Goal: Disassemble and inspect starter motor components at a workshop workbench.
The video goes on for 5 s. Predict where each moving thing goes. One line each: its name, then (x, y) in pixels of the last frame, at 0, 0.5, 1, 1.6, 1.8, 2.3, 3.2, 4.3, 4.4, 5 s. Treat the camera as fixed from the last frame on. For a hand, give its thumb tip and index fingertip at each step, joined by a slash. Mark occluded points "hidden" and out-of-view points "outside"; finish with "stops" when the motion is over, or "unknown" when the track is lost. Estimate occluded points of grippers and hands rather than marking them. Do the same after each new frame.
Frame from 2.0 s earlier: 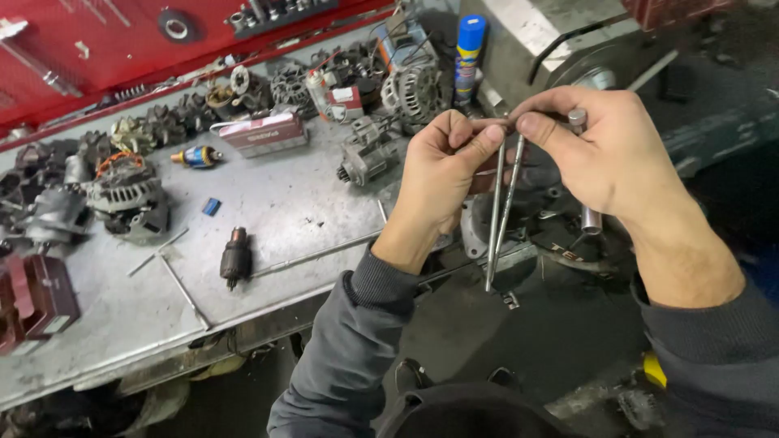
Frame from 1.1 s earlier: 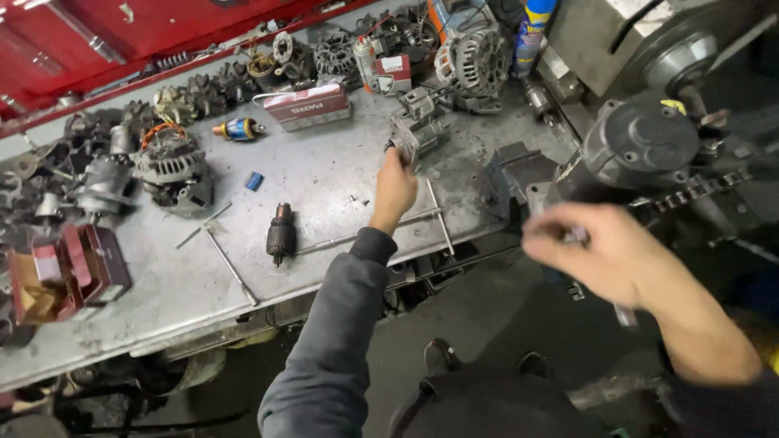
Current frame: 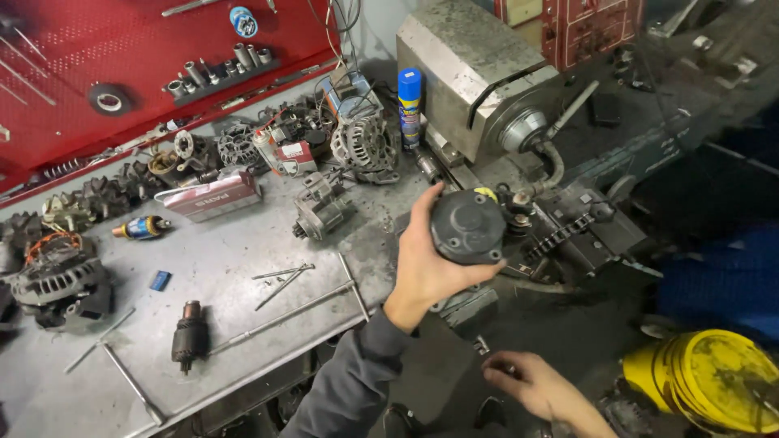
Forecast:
small chrome socket wrench: (517, 374) (550, 373) (552, 372) (529, 411) (531, 402) (506, 383) (309, 376) (352, 265) stops
long slim T-handle wrench: (129, 381) (129, 381) (129, 381) (129, 381) (129, 381) (129, 381) (129, 381) (111, 388) (94, 400) (451, 309)
left hand: (497, 263)/(439, 184) (491, 256)/(441, 190) (494, 256)/(445, 188) (497, 256)/(445, 183) (494, 256)/(455, 194) (461, 277)/(392, 216) (295, 409)/(290, 382) (120, 416)/(129, 415) (105, 410)/(103, 408) (398, 430)/(389, 408)
right hand: (488, 374)/(487, 371) (530, 374)/(526, 376) (534, 374)/(530, 374) (514, 409)/(504, 412) (518, 394)/(511, 400) (496, 392)/(488, 381) (308, 383)/(301, 370) (322, 325)/(324, 301) (302, 354)/(304, 332) (399, 388)/(398, 384)

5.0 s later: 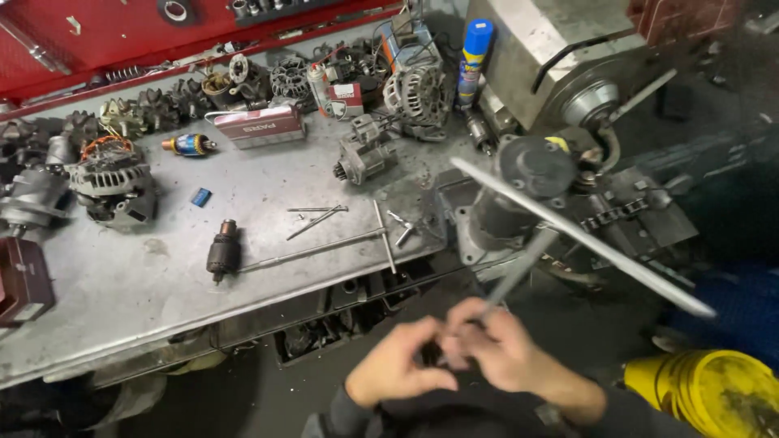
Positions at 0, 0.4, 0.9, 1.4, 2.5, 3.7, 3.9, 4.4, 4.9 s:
long slim T-handle wrench: (511, 280) (624, 333) (630, 252) (629, 255) (633, 256) (645, 281) (656, 248) (640, 311) (607, 360)
dark round starter end cap: (536, 168) (536, 168) (536, 168) (536, 168) (536, 168) (562, 165) (582, 162) (599, 163) (628, 155)
left hand: (450, 377)/(442, 357) (457, 179)/(482, 166) (525, 238)/(500, 158) (529, 235)/(506, 170) (533, 240)/(509, 168) (506, 153)/(532, 132) (535, 145)/(545, 127) (586, 206)/(564, 124) (627, 165)/(565, 129)
right hand: (458, 337)/(455, 334) (644, 334)/(643, 332) (654, 266)/(660, 253) (670, 250)/(656, 247) (674, 246)/(667, 236) (682, 271)/(668, 266) (685, 254)/(693, 242) (669, 324)/(668, 313) (632, 374)/(628, 370)

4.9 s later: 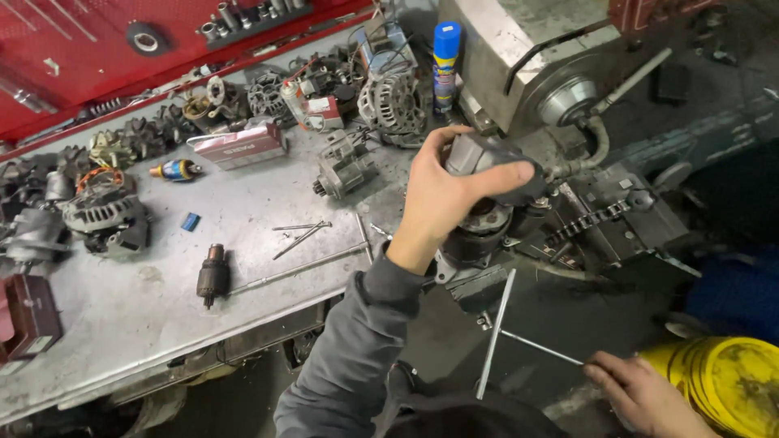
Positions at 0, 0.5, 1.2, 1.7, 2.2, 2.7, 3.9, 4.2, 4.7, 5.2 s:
long slim T-handle wrench: (570, 359) (556, 369) (541, 378) (528, 392) (513, 406) (444, 380) (497, 401) (530, 381) (534, 375) (527, 383)
dark round starter end cap: (497, 168) (514, 157) (521, 147) (492, 124) (324, 231) (176, 314) (226, 295) stops
left hand: (519, 173)/(472, 133) (534, 153)/(479, 130) (554, 111)/(556, 125) (482, 75)/(507, 125) (307, 222)/(344, 210) (197, 313)/(163, 311) (547, 223)/(562, 157) (557, 210)/(554, 157) (559, 214)/(549, 166) (558, 182)/(567, 162)
right hand: (588, 375)/(588, 370) (571, 384)/(572, 385) (558, 392)/(558, 388) (545, 406)/(547, 411) outside/(526, 412) (453, 386)/(467, 406) (510, 405)/(512, 395) (540, 386)/(550, 400) (550, 378)/(551, 380) (544, 393)/(542, 387)

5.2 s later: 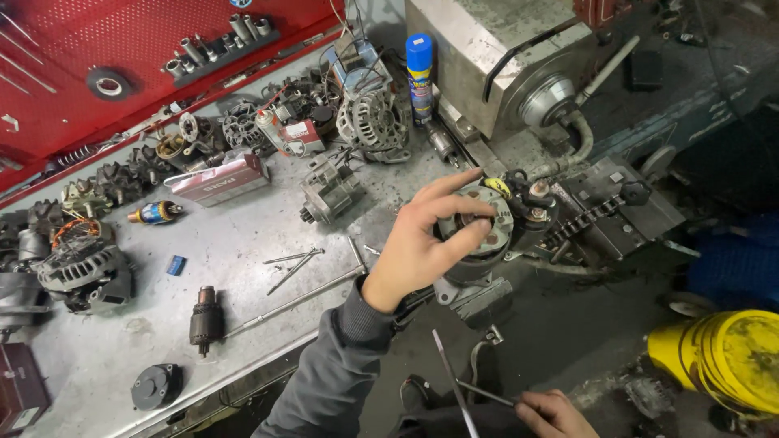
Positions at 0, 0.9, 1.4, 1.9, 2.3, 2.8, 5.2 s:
long slim T-handle wrench: (505, 402) (489, 412) (535, 402) (489, 414) (353, 412) (187, 333) (145, 282)
left hand: (482, 233)/(489, 209) (495, 230)/(488, 179) (485, 185)/(495, 183) (447, 218)/(457, 220) (232, 300)/(250, 297) outside unknown
right hand: (522, 411)/(520, 403) (505, 412)/(519, 426) (541, 397)/(545, 408) (520, 405)/(529, 406) (384, 412)/(374, 414) (227, 336)/(220, 314) (124, 229)/(158, 183)

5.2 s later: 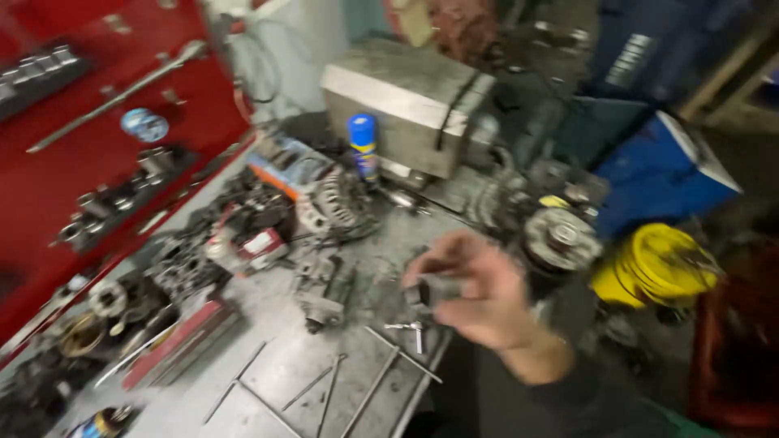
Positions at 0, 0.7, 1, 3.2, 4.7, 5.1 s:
large steel socket: (436, 291) (610, 264) (617, 271) (248, 417) hidden hidden
short thick T-handle wrench: hidden hidden hidden hidden outside (466, 318)
right hand: (441, 311)/(439, 255) (618, 283)/(583, 250) (614, 308)/(577, 267) unknown

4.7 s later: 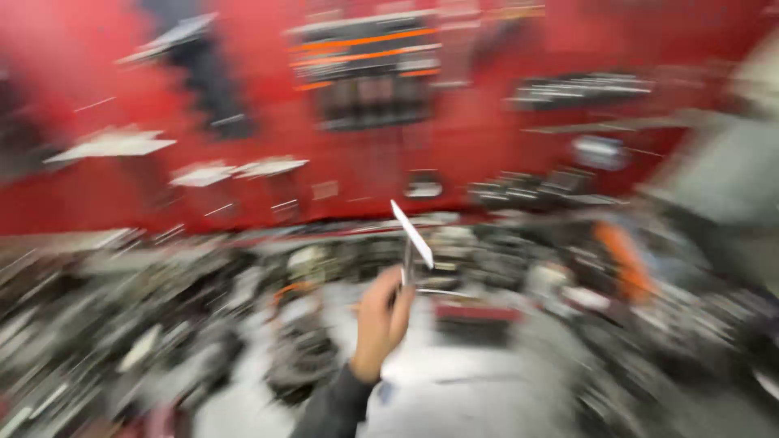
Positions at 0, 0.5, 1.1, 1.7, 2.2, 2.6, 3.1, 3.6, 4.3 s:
left hand: (407, 294)/(408, 282) outside unknown

